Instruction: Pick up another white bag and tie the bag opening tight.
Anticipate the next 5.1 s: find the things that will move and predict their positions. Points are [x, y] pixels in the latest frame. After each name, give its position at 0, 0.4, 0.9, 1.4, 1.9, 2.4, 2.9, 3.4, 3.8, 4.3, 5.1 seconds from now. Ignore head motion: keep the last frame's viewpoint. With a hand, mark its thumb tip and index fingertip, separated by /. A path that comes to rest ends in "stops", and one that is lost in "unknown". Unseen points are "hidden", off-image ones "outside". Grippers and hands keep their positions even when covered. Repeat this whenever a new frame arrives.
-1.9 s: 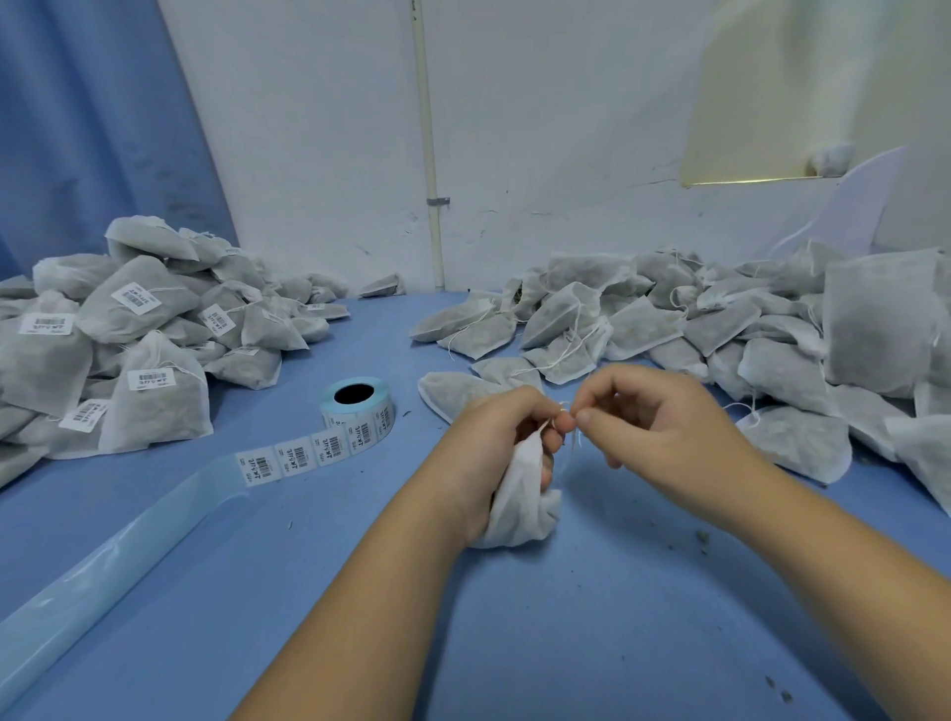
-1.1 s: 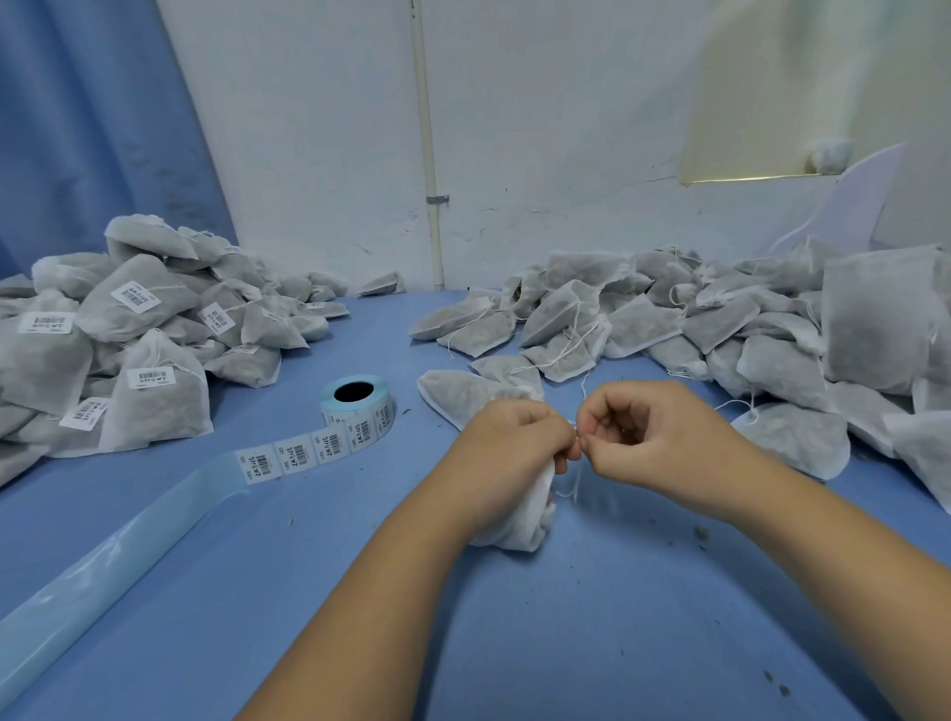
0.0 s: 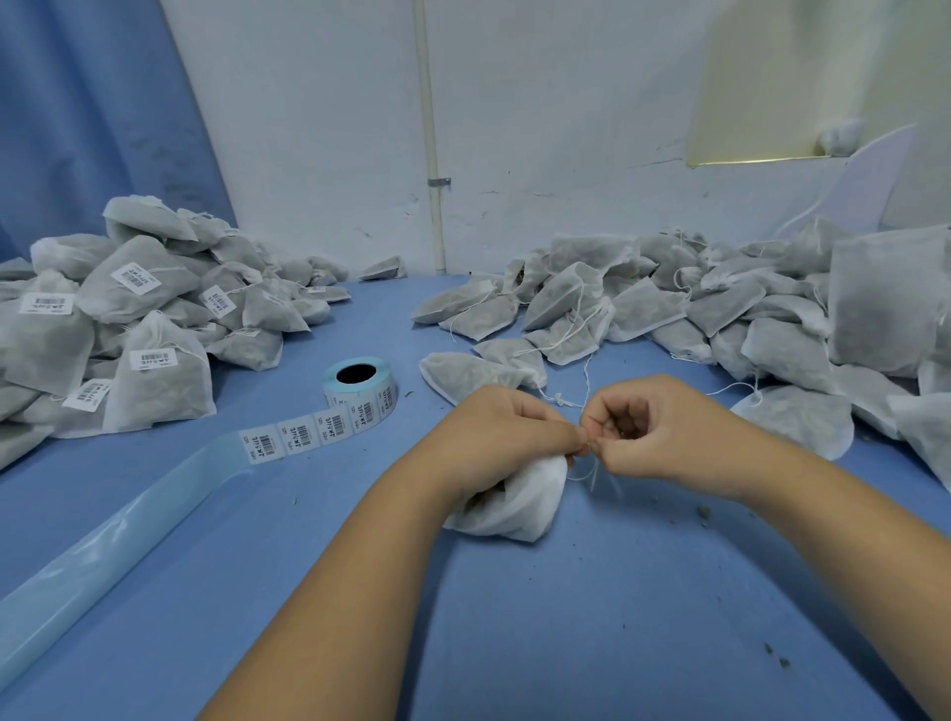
white drawstring bag: [520, 502] [524, 503] [526, 503] [530, 504] [528, 479] [538, 485] [542, 488] [532, 501] [538, 498] [533, 489] [523, 484]
left hand: [599, 436]/[596, 455] [591, 436]/[588, 455] [594, 435]/[586, 452] [595, 429]/[582, 457] [563, 375]/[572, 400] [575, 386]/[577, 412] [582, 387]/[580, 417] [574, 427]/[571, 442] [582, 421]/[597, 413] [574, 410]/[579, 429] [574, 403]/[579, 422]
right hand: [597, 458]/[591, 457] [606, 459]/[591, 459] [608, 455]/[593, 458] [621, 461]/[598, 459] [578, 394]/[580, 383] [584, 403]/[577, 390] [584, 406]/[571, 413] [586, 428]/[581, 444] [582, 425]/[580, 441] [576, 417]/[581, 438] [581, 410]/[578, 423]

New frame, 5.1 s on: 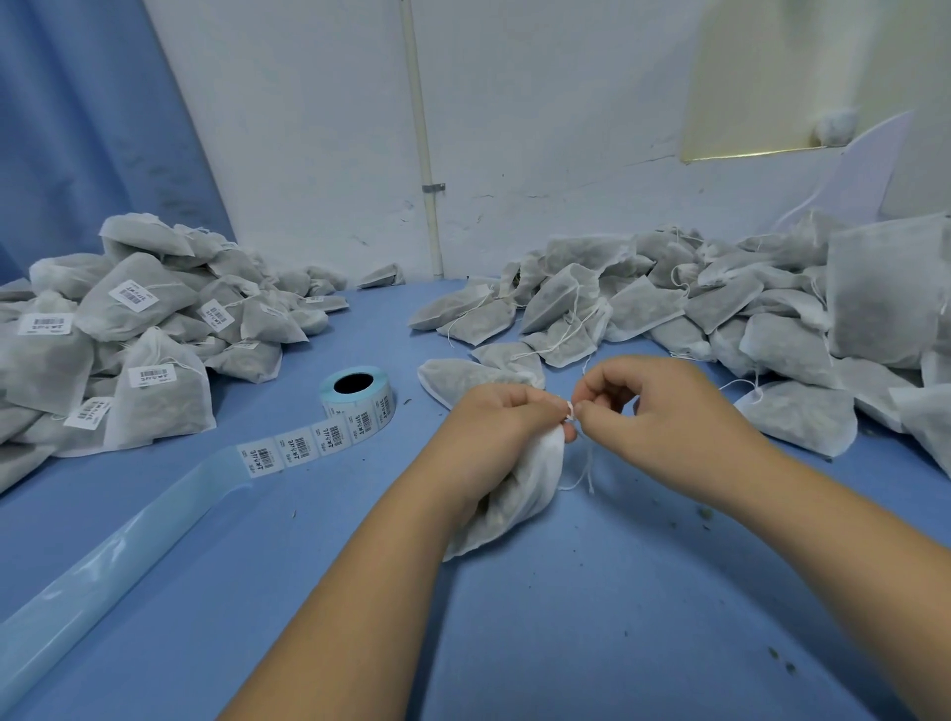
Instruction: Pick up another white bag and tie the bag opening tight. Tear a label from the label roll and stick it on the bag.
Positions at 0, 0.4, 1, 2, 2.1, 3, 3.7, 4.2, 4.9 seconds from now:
white drawstring bag: [520, 491] [520, 491] [512, 495] [532, 479] [526, 468] [546, 451] [522, 433] [157, 424] [137, 451]
left hand: [569, 408]/[575, 426] [562, 400]/[570, 419] [564, 404]/[572, 425] [553, 445]/[573, 414] [534, 428]/[549, 431] [550, 393]/[560, 401] [510, 415]/[528, 398] [150, 409]/[160, 393] [133, 429]/[176, 400]
right hand: [576, 414]/[573, 428] [565, 406]/[571, 421] [600, 381]/[605, 397] [647, 352]/[647, 370] [648, 347]/[648, 364] [562, 424]/[556, 421] [568, 406]/[530, 389] [431, 492]/[368, 516] [273, 432]/[270, 442]

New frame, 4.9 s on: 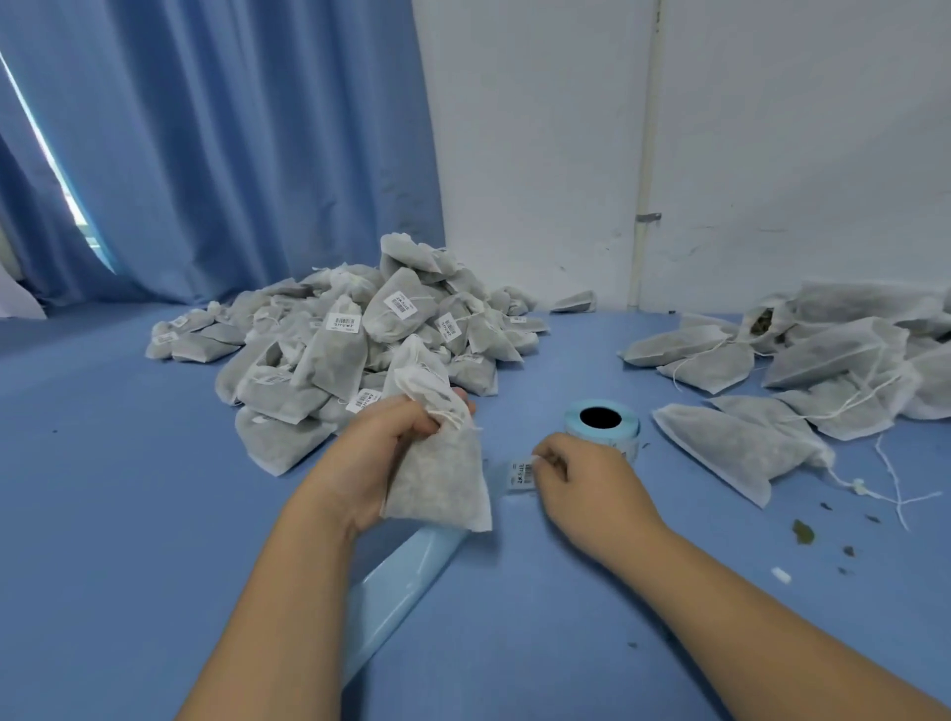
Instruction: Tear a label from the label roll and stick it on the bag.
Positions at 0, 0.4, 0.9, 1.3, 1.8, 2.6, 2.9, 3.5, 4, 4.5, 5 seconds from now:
white drawstring bag: [438, 453] [460, 550] [462, 548] [463, 545] [473, 544] [470, 539] [478, 542] [473, 542] [471, 544] [530, 523] [786, 604]
white barcode label: [520, 474] [543, 496] hidden hidden hidden hidden hidden [531, 483] [570, 494] [718, 543] [807, 484]
left hand: [440, 432]/[470, 411] [484, 514]/[515, 511] [488, 514]/[519, 504] [493, 508]/[523, 493] [505, 507]/[534, 494] [490, 502]/[520, 496] [502, 502]/[520, 501] [488, 505]/[511, 505] [479, 508]/[488, 511] [544, 475]/[557, 473] [782, 522]/[800, 523]
right hand: [535, 455]/[529, 465] [552, 476]/[558, 495] [526, 490]/[539, 490] [524, 481]/[531, 482] [522, 470]/[525, 480] [518, 472]/[517, 477] [521, 476]/[521, 484] [537, 484]/[535, 497] [596, 495]/[592, 511] [729, 541]/[742, 559] [819, 479]/[873, 501]

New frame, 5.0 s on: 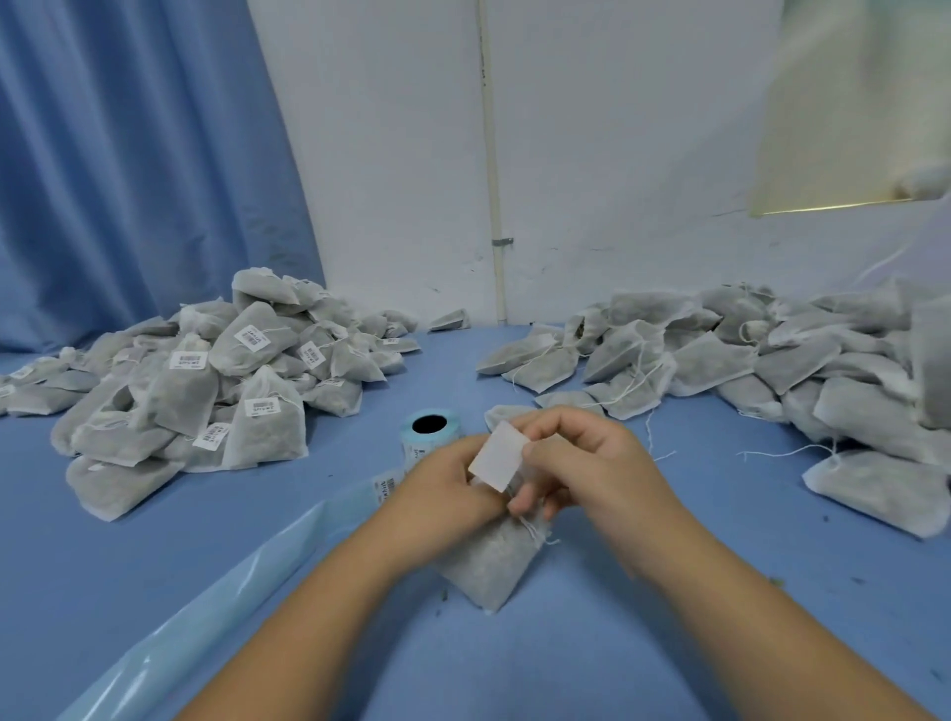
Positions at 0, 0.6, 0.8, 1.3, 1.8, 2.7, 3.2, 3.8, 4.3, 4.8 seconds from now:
white drawstring bag: [498, 550] [514, 553] [517, 553] [521, 562] [521, 570] [506, 541] [499, 544] [499, 548] [502, 542] [526, 556]
white barcode label: [499, 456] [548, 437] [560, 429] [560, 426] [555, 428] [519, 450] [497, 463] [492, 479] [515, 476] [533, 485]
left hand: [516, 489]/[525, 488] [514, 518]/[537, 461] [524, 523]/[523, 531] [553, 522]/[555, 508] [558, 506]/[551, 524] [506, 482]/[512, 495] [512, 479]/[508, 501] [488, 501]/[499, 480] [515, 468]/[523, 491] [532, 486]/[543, 505]
right hand: [517, 451]/[526, 462] [562, 443]/[546, 445] [572, 438]/[566, 443] [568, 441]/[569, 446] [566, 444]/[569, 449] [540, 456]/[550, 465] [507, 482]/[503, 483] [495, 497]/[485, 483] [509, 448]/[521, 438] [526, 436]/[516, 472]

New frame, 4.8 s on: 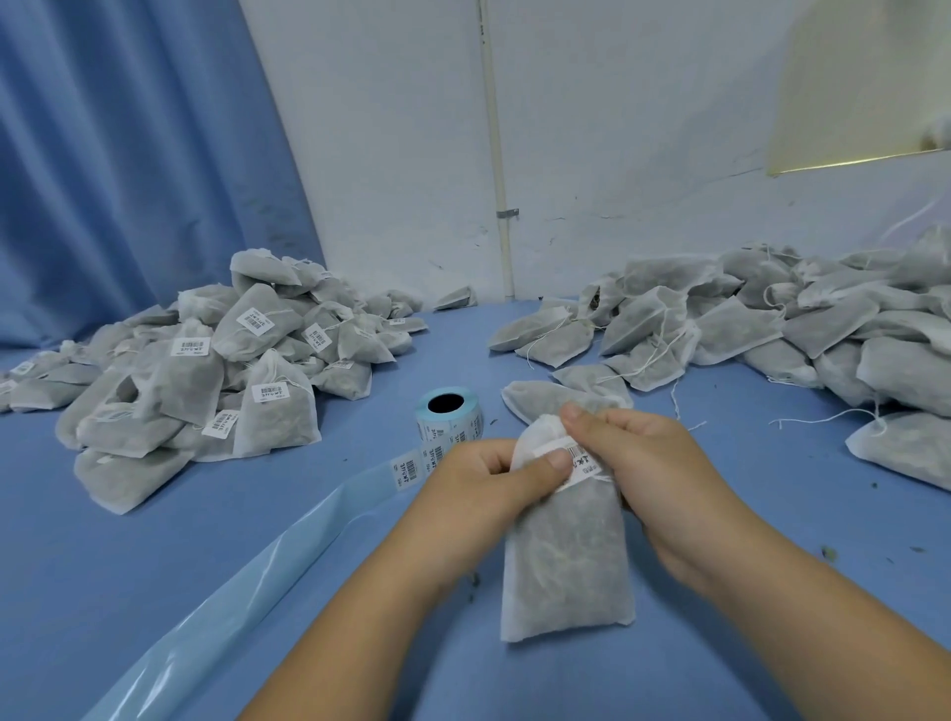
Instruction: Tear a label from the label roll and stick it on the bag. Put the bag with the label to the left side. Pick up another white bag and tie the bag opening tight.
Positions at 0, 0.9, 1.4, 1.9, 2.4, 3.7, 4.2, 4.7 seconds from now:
white drawstring bag: [565, 535] [559, 498] [320, 463] [172, 454] [165, 481] [218, 468] stops
white drawstring bag: [642, 318] [642, 318] [642, 318] [642, 318] [642, 318] [642, 318] [631, 322] [647, 292]
white barcode label: [569, 461] [562, 423] [296, 390] [138, 412] hidden hidden hidden hidden
left hand: [571, 461]/[581, 481] [554, 466]/[559, 453] [284, 465]/[312, 455] [141, 462]/[131, 476] [143, 440]/[149, 416] [623, 437]/[643, 421] [627, 440]/[649, 424] [628, 415]/[646, 391]
right hand: [559, 409]/[548, 447] [570, 403]/[545, 414] [382, 409]/[360, 399] [384, 455]/[355, 445] [391, 464]/[358, 458] [671, 379]/[648, 368] [670, 335]/[662, 349] [689, 282]/[663, 270]

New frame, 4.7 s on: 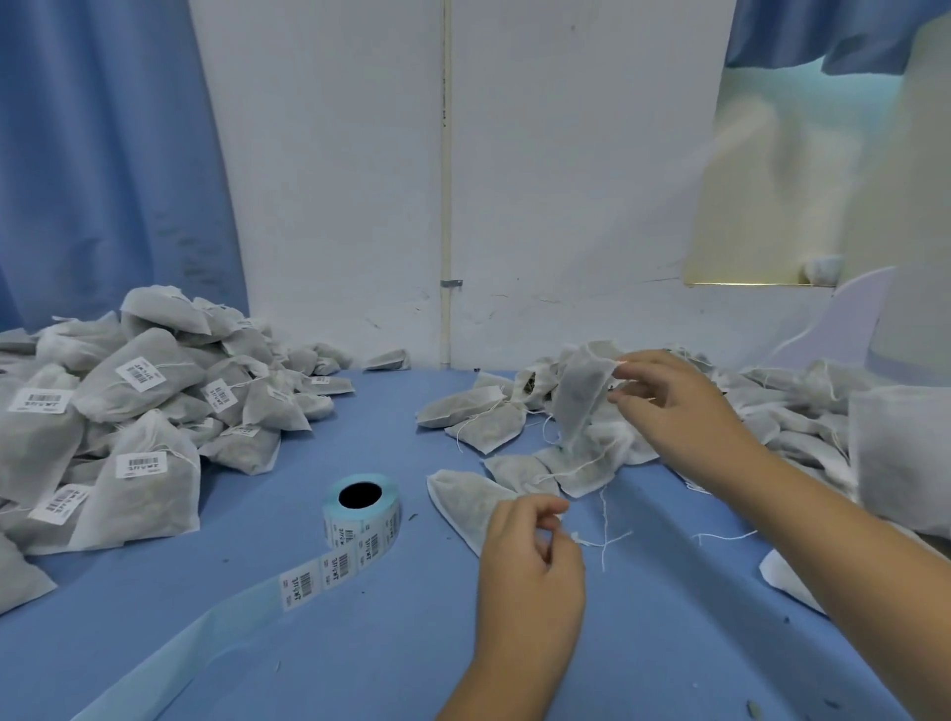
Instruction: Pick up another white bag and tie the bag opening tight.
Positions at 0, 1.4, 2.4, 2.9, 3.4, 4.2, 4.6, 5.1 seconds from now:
white drawstring bag: [581, 391] [548, 525] [591, 588] [633, 619] [568, 560] [536, 642] [531, 658] [566, 587]
left hand: [558, 532]/[579, 511] [545, 571]/[559, 469] [566, 613]/[632, 542] [690, 646]/[730, 575] [620, 547]/[610, 559] [608, 533]/[652, 546] [566, 513]/[602, 518] [621, 583]/[620, 596]
right hand: [623, 394]/[600, 380] [600, 565]/[656, 605] [723, 553]/[760, 562] [746, 520]/[773, 563] [678, 512]/[684, 539] [612, 547]/[614, 571] [589, 571]/[597, 598] [655, 548]/[641, 559]

